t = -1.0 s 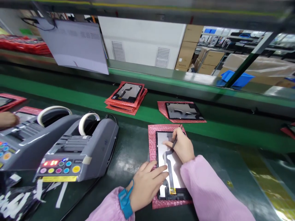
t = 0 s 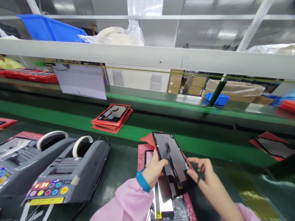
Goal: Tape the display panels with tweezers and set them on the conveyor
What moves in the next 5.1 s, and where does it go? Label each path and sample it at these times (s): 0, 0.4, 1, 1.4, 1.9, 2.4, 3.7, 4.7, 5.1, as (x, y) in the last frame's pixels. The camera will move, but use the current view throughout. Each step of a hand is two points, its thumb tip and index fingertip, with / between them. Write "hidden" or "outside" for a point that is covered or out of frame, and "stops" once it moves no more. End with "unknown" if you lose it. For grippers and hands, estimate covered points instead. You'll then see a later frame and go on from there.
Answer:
black tweezers: (200, 174) (194, 193) (224, 197) (245, 210) outside outside outside outside outside
display panel with ribbon cable: (172, 163) (165, 194) (160, 175) (160, 175) (160, 175) (160, 175) (160, 175) (162, 183) (162, 185)
pink bubble wrap sleeve: (162, 153) (162, 188) (163, 184) stops
clear plastic backing sheet: (205, 197) (205, 197) (205, 197) (205, 197) (200, 183) (201, 185) (200, 185) (210, 198) (210, 198)
small yellow tape piece: hidden hidden hidden hidden (218, 199) (218, 199) (219, 199) (181, 212) (159, 220)
left hand: (170, 161)/(165, 145) (147, 173)/(145, 181) (135, 180)/(137, 184) (193, 204)/(193, 209) (211, 205)/(222, 196) (211, 207)/(222, 196) (214, 207)/(223, 197) (156, 199)/(170, 202) (146, 220)/(160, 218)
right hand: (186, 172)/(193, 173) (183, 188)/(191, 191) (206, 181)/(202, 180) (222, 192)/(226, 203) (226, 202)/(231, 215) (227, 204)/(233, 217) (227, 200)/(232, 214) unknown

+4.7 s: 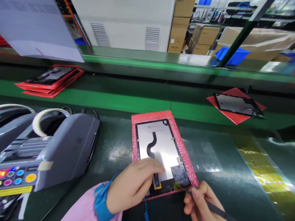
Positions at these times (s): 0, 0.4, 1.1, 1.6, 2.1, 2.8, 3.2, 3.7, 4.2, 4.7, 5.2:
black tweezers: (211, 199) (187, 209) (185, 210) (185, 209) (186, 210) hidden hidden hidden (202, 220) (172, 150) (159, 148)
display panel with ribbon cable: (159, 155) (159, 155) (158, 154) (157, 154) (157, 154) (156, 159) (156, 166) (156, 166) (156, 166) (158, 159) (154, 160)
white tape strip: hidden hidden hidden hidden hidden (28, 210) (28, 210) (51, 194) (168, 202) (151, 153) hidden
small yellow tape piece: (180, 178) (159, 187) (159, 185) (159, 186) (160, 186) (159, 187) stops
left hand: (153, 174)/(170, 176) (144, 188)/(158, 185) (145, 188)/(159, 185) (145, 188)/(159, 185) (147, 189)/(160, 186) (148, 197)/(169, 194) outside/(56, 212) (49, 213)/(49, 212) outside/(170, 206) (157, 189)/(157, 169) (158, 189)/(157, 168)

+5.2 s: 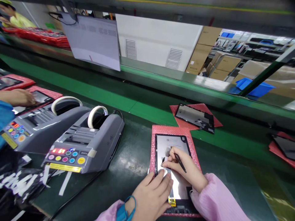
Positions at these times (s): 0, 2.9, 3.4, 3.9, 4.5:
black tweezers: (180, 162) hidden hidden (255, 211) (203, 208)
display panel with ribbon cable: (174, 172) (240, 122) stops
display panel with ribbon cable: (195, 117) hidden (212, 188) (200, 176) (191, 171)
pink bubble wrap sleeve: (195, 117) hidden (196, 182) (191, 178) (182, 177)
sheet of yellow tape pieces: (272, 195) (272, 195) (272, 195) outside (253, 206)

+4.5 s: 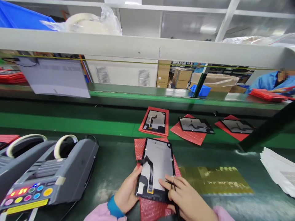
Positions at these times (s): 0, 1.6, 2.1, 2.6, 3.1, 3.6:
black tweezers: (175, 198) (213, 191) (212, 192) (197, 206) outside outside
display panel with ribbon cable: (157, 169) hidden (153, 178) (153, 177) (153, 177) (156, 177)
small yellow tape piece: hidden hidden (192, 183) (176, 195) (155, 210) (155, 209)
right hand: (168, 205)/(170, 203) (198, 179)/(201, 187) (200, 182)/(204, 194) unknown

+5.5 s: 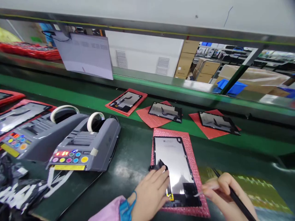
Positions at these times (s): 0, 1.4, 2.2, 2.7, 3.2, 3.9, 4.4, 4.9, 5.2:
black tweezers: (234, 196) (177, 161) (174, 160) (169, 119) (181, 126) (214, 145) (247, 204) (202, 174) (187, 170)
display panel with ribbon cable: (174, 170) (167, 162) (168, 164) (165, 160) (171, 168) (183, 186) hidden hidden hidden
display panel with ribbon cable: (165, 112) (165, 112) (165, 112) (165, 112) (127, 99) (154, 151) (207, 182) (179, 171) (174, 169)
pink bubble wrap sleeve: (157, 115) (157, 115) (157, 115) (157, 115) (120, 105) (129, 131) (162, 178) (166, 169) (168, 165)
white tape strip: (199, 194) (164, 160) hidden hidden hidden hidden hidden hidden hidden
left hand: (170, 200)/(172, 183) (151, 161)/(164, 163) (153, 165)/(163, 169) (159, 171)/(161, 171) (146, 152)/(150, 142) (140, 138)/(143, 135) (164, 169)/(165, 172) unknown
right hand: (204, 188)/(225, 197) (161, 158)/(172, 159) (161, 157)/(169, 157) (157, 124)/(159, 120) (135, 111)/(136, 107) (202, 137)/(207, 143) (217, 187)/(223, 193) (191, 169)/(198, 173) (182, 165)/(189, 168)

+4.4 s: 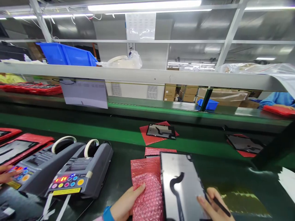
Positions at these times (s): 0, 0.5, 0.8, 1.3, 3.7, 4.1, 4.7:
black tweezers: (220, 206) (186, 186) (174, 185) (180, 186) hidden outside (220, 206)
display panel with ribbon cable: (183, 187) (162, 184) (161, 186) (162, 186) (160, 182) (162, 180) (163, 182)
display panel with ribbon cable: (161, 131) (161, 131) (161, 131) (161, 131) hidden outside outside
pink bubble wrap sleeve: (147, 189) (154, 185) (157, 184) (160, 184) (163, 183) stops
pink bubble wrap sleeve: (157, 133) (157, 133) (157, 133) (157, 133) hidden outside outside
right hand: (195, 194)/(205, 202) (176, 182)/(184, 186) (170, 181)/(176, 182) (174, 179)/(180, 182) unknown

